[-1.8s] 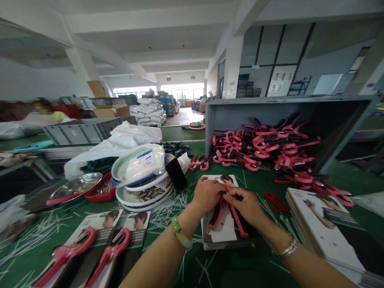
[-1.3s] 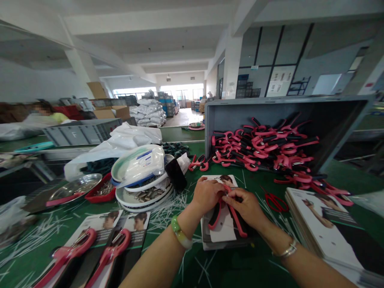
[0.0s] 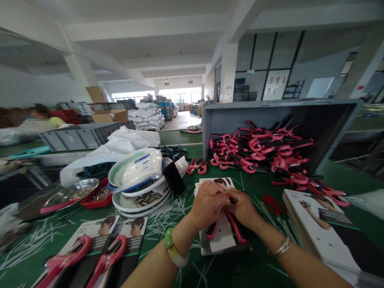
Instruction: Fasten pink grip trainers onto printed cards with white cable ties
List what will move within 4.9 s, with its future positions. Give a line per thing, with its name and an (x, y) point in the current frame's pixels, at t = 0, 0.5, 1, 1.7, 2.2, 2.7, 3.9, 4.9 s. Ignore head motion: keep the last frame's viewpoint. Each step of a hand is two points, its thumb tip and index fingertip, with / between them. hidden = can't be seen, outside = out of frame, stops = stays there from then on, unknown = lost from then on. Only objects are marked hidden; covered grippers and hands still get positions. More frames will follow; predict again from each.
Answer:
pink and black grip trainer: (226, 213) (219, 207) (223, 208) (225, 210) (223, 206) (219, 207) (211, 201) (211, 200)
printed backing card: (223, 230) (221, 224) (223, 223) (225, 221) (225, 220) (223, 219) (214, 215) (214, 216)
white cable tie: hidden hidden hidden hidden hidden (204, 224) (210, 210) (211, 211)
left hand: (225, 198)/(229, 202) (217, 202)/(217, 197) (223, 200)/(218, 198) (223, 235)/(226, 227) (221, 231)/(219, 230) (204, 220)/(200, 209) (202, 211)/(208, 208) (209, 212)/(213, 210)
right hand: (221, 200)/(222, 203) (221, 200)/(219, 205) (223, 208)/(223, 213) (240, 235)/(230, 224) (240, 230)/(234, 219) (233, 227)/(228, 217) (216, 209)/(213, 210) (212, 212)/(215, 218)

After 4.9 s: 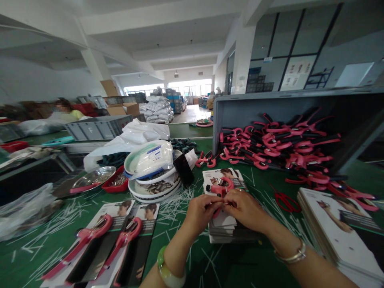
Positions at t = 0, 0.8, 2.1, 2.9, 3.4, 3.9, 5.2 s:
pink and black grip trainer: (222, 192) (227, 191) (227, 189) (227, 193) (232, 194) (231, 193) (227, 192)
printed backing card: (225, 208) (230, 207) (228, 199) (231, 203) (237, 203) (236, 204) (233, 202)
red scissors: (286, 202) (286, 202) (286, 202) (282, 194) (280, 189) (253, 197) (265, 212)
left hand: (220, 204)/(224, 202) (226, 210)/(226, 202) (218, 204)/(216, 199) (214, 216)/(222, 212) (230, 197)/(230, 199) (229, 192)/(226, 200) (211, 191)/(204, 185)
right hand: (223, 204)/(225, 210) (240, 197)/(238, 199) (230, 207)/(228, 213) unknown

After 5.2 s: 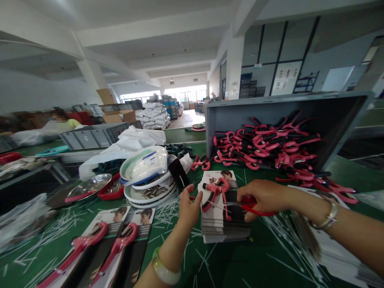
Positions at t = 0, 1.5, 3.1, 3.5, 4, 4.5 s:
pink and black grip trainer: (218, 193) (221, 195) (81, 244) stops
printed backing card: (222, 201) (222, 203) (86, 247) stops
red scissors: (249, 208) (229, 190) (277, 197) stops
left hand: (203, 192)/(196, 187) (215, 200)/(211, 201) (152, 234)/(150, 221) (212, 205)/(203, 204) (215, 208)/(205, 216) (225, 212)/(217, 214)
right hand: (246, 220)/(241, 205) (231, 205)/(227, 198) (269, 220)/(267, 220) (269, 205)/(270, 210) (275, 204)/(275, 208) (280, 199)/(280, 202)

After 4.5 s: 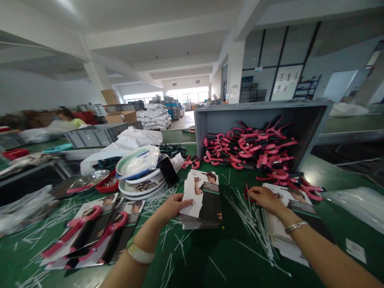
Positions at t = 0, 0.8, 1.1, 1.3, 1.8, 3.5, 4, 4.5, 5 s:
printed backing card: (201, 196) (199, 188) (199, 186) (197, 185) (200, 180) (196, 184) (180, 183) stops
white cable tie: (249, 200) (212, 204) (212, 205) (213, 200) (215, 197) (182, 181) (174, 174) stops
left hand: (196, 200)/(191, 203) (188, 197)/(186, 186) (190, 185)/(189, 180) (190, 183)/(188, 176) (192, 184)/(189, 174) unknown
right hand: (248, 193)/(248, 196) (203, 186)/(206, 189) (197, 191)/(199, 194) (199, 188)/(200, 191) (200, 185)/(203, 188) (193, 170)/(193, 174) (188, 180)/(186, 183) (187, 180)/(187, 182) (185, 180)/(185, 183)

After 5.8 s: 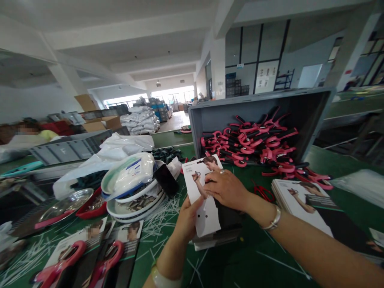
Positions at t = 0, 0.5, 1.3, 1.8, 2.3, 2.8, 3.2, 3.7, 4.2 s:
printed backing card: (208, 194) (207, 197) (210, 200) (209, 201) (204, 197) (205, 195) (207, 195) (204, 193) (205, 183)
white cable tie: (202, 188) (202, 188) (205, 191) (205, 190) (201, 184) (202, 179) (204, 179) (202, 177) (206, 173)
white cable tie: hidden hidden (259, 203) (246, 196) (224, 197) (215, 205) (212, 207) (199, 206) (202, 197)
left hand: (205, 199)/(202, 190) (203, 196)/(196, 184) (199, 209)/(193, 200) (202, 216)/(196, 207) (202, 210)/(196, 208) (200, 203)/(198, 203) (206, 207)/(203, 204) (200, 205)/(197, 202) (196, 190)/(201, 195)
right hand: (209, 189)/(205, 190) (236, 176)/(237, 180) (254, 200)/(256, 205) (251, 177)/(254, 179) (232, 190)/(237, 193) (222, 194)/(227, 199) (219, 200)/(222, 204) (211, 216)/(207, 206) (218, 203)/(215, 194)

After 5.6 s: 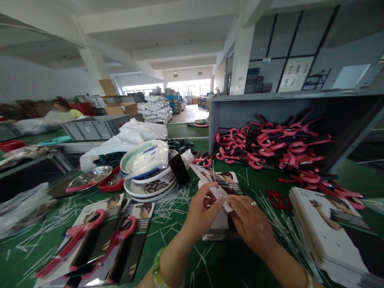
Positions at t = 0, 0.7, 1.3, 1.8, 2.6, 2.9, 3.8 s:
printed backing card: (216, 185) (216, 186) (222, 188) (222, 184) (222, 190) stops
white cable tie: (213, 172) (213, 173) (218, 179) (219, 177) (218, 181) stops
white cable tie: (218, 199) (209, 202) (216, 200) (216, 201) (213, 201) stops
pink and black grip trainer: hidden hidden hidden (245, 155) (236, 154) (239, 176) (220, 172)
left hand: (223, 198)/(217, 187) (204, 188)/(206, 191) (208, 195)/(205, 192) (207, 197)/(208, 200) (213, 211)/(211, 198) stops
right hand: (233, 208)/(225, 200) (223, 208)/(218, 199) (232, 205)/(231, 197) (238, 160)/(236, 153) (248, 145)/(244, 149) (255, 179)/(257, 190) (223, 168)/(226, 169)

